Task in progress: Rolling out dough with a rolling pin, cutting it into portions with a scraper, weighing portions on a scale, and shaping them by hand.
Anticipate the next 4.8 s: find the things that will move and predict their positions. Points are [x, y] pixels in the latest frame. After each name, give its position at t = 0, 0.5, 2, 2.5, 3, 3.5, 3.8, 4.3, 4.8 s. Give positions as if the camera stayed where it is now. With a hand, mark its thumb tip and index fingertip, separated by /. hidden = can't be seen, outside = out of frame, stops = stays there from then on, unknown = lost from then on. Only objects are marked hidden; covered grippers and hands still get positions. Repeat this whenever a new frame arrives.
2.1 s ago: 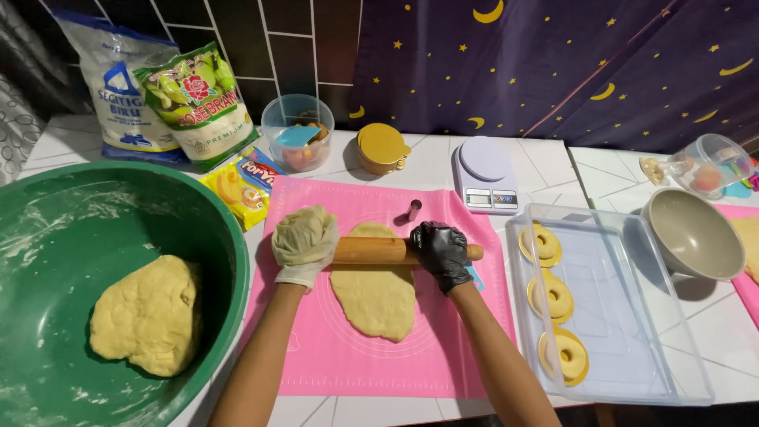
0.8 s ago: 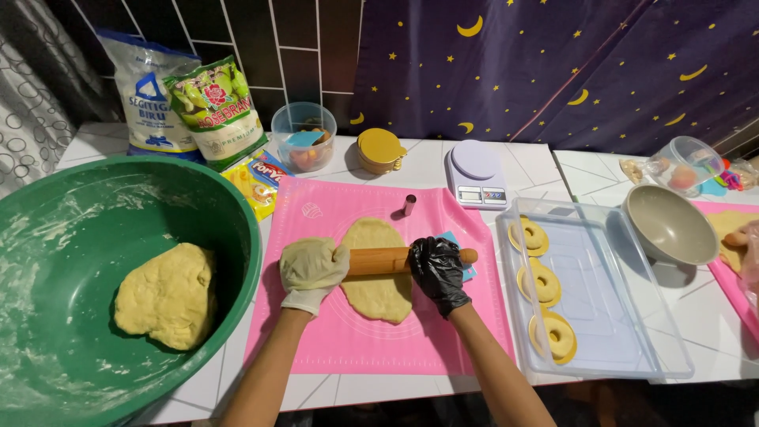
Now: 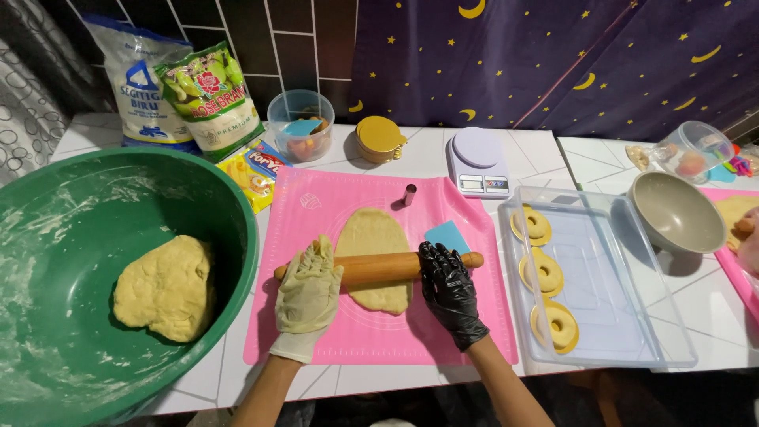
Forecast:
wooden rolling pin: [378, 268] [380, 280] [383, 307] [380, 302] [374, 248] [377, 264] [380, 279] [379, 287] [377, 261]
left hand: [340, 272]/[329, 244] [332, 287]/[328, 259] [353, 327]/[343, 296] [352, 323]/[339, 292] [347, 268]/[333, 234] [343, 285]/[340, 253] [307, 268]/[323, 259] [351, 302]/[335, 270] [335, 281]/[335, 263]
right hand: [425, 273]/[421, 250] [430, 285]/[423, 261] [438, 310]/[434, 303] [420, 322]/[422, 287] [404, 265]/[414, 239] [407, 275]/[416, 256] [423, 285]/[421, 275] [420, 305]/[433, 274] [410, 281]/[421, 248]

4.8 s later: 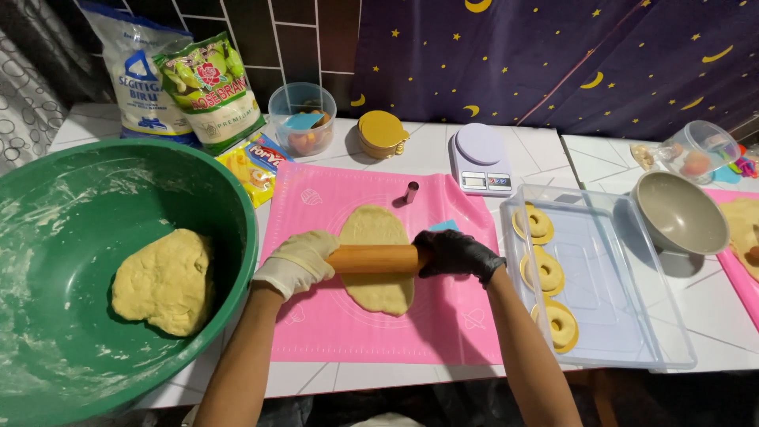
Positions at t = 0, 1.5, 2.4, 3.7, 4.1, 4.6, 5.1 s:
wooden rolling pin: [377, 259] [379, 295] [377, 259] [382, 311] [381, 315] [376, 279] [376, 249]
left hand: [334, 278]/[334, 260] [325, 305]/[326, 280] [329, 275]/[331, 252] [332, 335]/[329, 303] [319, 325]/[318, 284] [331, 308]/[328, 259] [313, 260]/[327, 238]
right hand: [410, 279]/[421, 245] [430, 307]/[423, 277] [412, 277]/[418, 250] [421, 334]/[428, 295] [430, 337]/[430, 297] [413, 292]/[422, 261] [428, 246]/[421, 234]

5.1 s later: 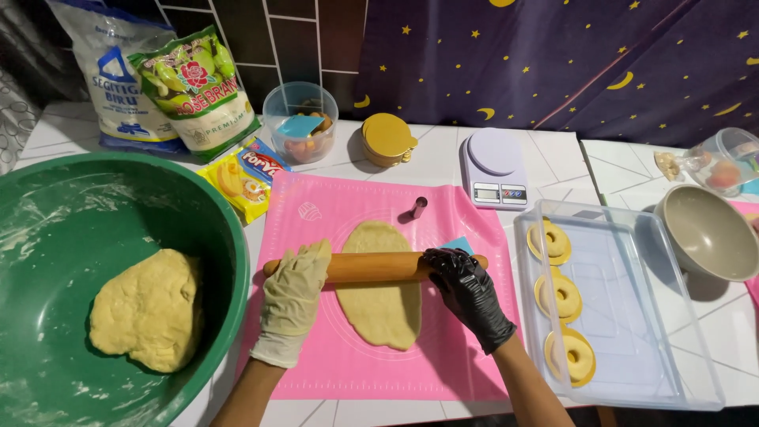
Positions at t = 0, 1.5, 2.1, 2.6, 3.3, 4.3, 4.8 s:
wooden rolling pin: [376, 267] [373, 210] [375, 253] [373, 227] [374, 244] [376, 318] [377, 284]
left hand: [308, 273]/[322, 250] [334, 197]/[333, 178] [340, 269]/[337, 239] [348, 225]/[332, 195] [343, 235]/[331, 209] [348, 331]/[328, 294] [362, 271]/[336, 234]
right hand: [434, 270]/[426, 257] [415, 211]/[416, 212] [412, 268]/[413, 244] [412, 229]/[405, 210] [405, 257]/[412, 239] [413, 327]/[407, 303] [397, 275]/[407, 236]

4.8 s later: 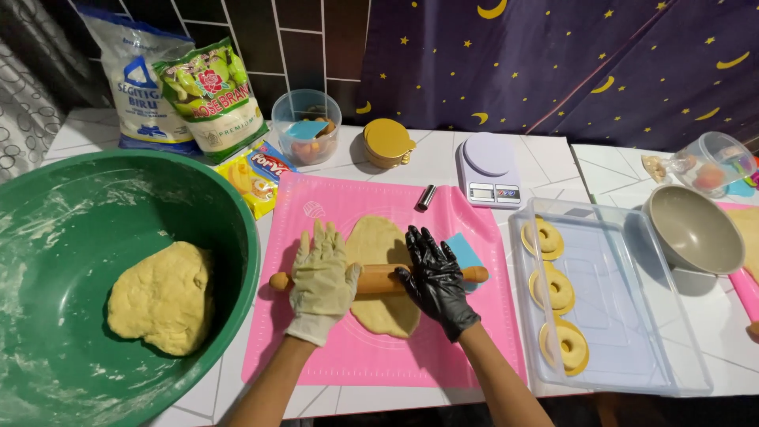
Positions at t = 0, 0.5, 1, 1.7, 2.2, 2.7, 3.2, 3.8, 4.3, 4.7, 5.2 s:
wooden rolling pin: [378, 279] [377, 249] [378, 271] [379, 289] [378, 259] [378, 259] [376, 263] [372, 233] [371, 217] [371, 229] [377, 263]
left hand: [364, 267]/[340, 232] [359, 194]/[332, 174] [362, 232]/[338, 214] [350, 272]/[330, 264] [348, 223]/[331, 226] [346, 225]/[331, 238] [320, 238]/[308, 263] [322, 189]/[318, 210] [325, 162]/[323, 182] [328, 186]/[317, 208] [332, 242]/[314, 253]
right hand: [397, 270]/[407, 234] [396, 204]/[409, 175] [398, 254]/[411, 222] [401, 292]/[409, 266] [394, 238]/[412, 246] [395, 241]/[411, 238] [424, 246]/[441, 251] [417, 219]/[428, 216] [416, 187]/[431, 192] [417, 213]/[430, 209] [416, 269]/[426, 247]

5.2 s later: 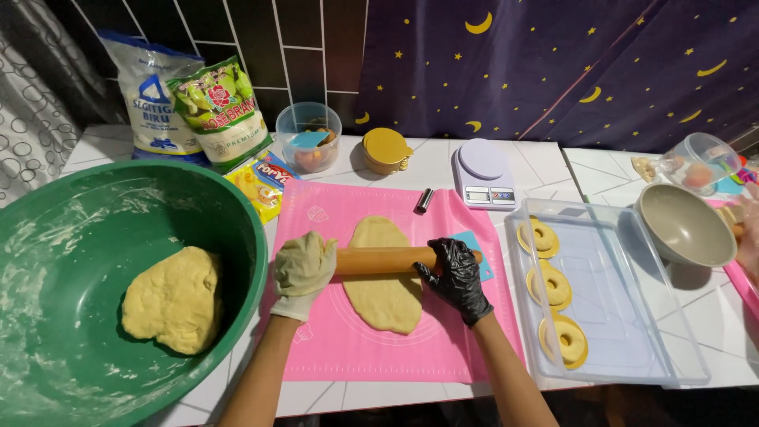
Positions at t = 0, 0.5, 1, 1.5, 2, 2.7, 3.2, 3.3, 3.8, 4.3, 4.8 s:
wooden rolling pin: [379, 261] [374, 287] [384, 289] [375, 188] [369, 181] stops
blue plastic dough scraper: [473, 255] [473, 255] [473, 255] [473, 255] [473, 255] [470, 256] [467, 259] [467, 255] [442, 244] [430, 240] [430, 236]
left hand: [336, 241]/[318, 251] [336, 290]/[321, 265] [297, 285]/[302, 292] [297, 190]/[303, 181] [299, 179]/[302, 176] [311, 180]/[307, 160] [274, 209]/[280, 185] [271, 209]/[282, 186] [258, 206]/[275, 192] [262, 201]/[297, 198] [285, 199]/[280, 223]
right hand: [417, 266]/[426, 244] [427, 306]/[438, 280] [464, 301]/[459, 293] [443, 193]/[445, 179] [432, 185]/[433, 171] [453, 235]/[470, 219] [446, 266]/[479, 243] [446, 265]/[481, 238] [444, 254]/[444, 228] [432, 255]/[436, 233] [436, 252]/[440, 237]

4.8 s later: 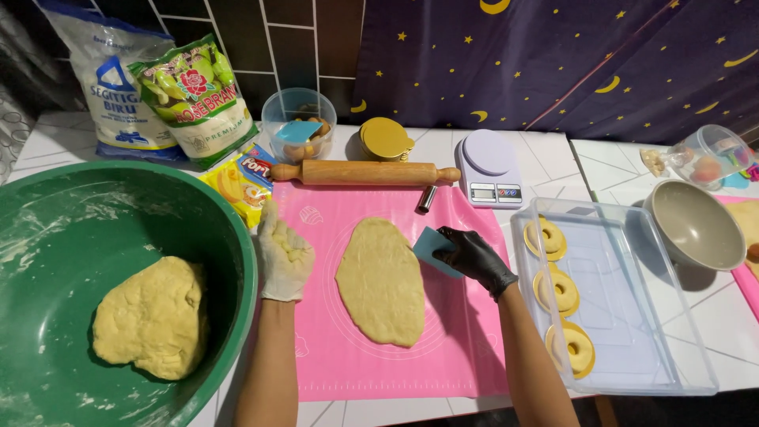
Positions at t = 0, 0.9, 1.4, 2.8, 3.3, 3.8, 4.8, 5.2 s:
blue plastic dough scraper: [436, 251] [339, 241] [332, 243] [348, 242] [367, 242] [389, 244] [432, 245] [444, 246]
left hand: [272, 206]/[267, 235] [282, 202]/[263, 222] [279, 208]/[267, 232] [254, 212]/[266, 217] [257, 212]/[265, 222] stops
right hand: [438, 259]/[442, 241] [354, 244]/[343, 226] [347, 247]/[333, 231] [349, 236]/[354, 237] [372, 232]/[371, 232] [389, 236]/[400, 236] [443, 246]/[433, 235] [445, 249]/[449, 218]

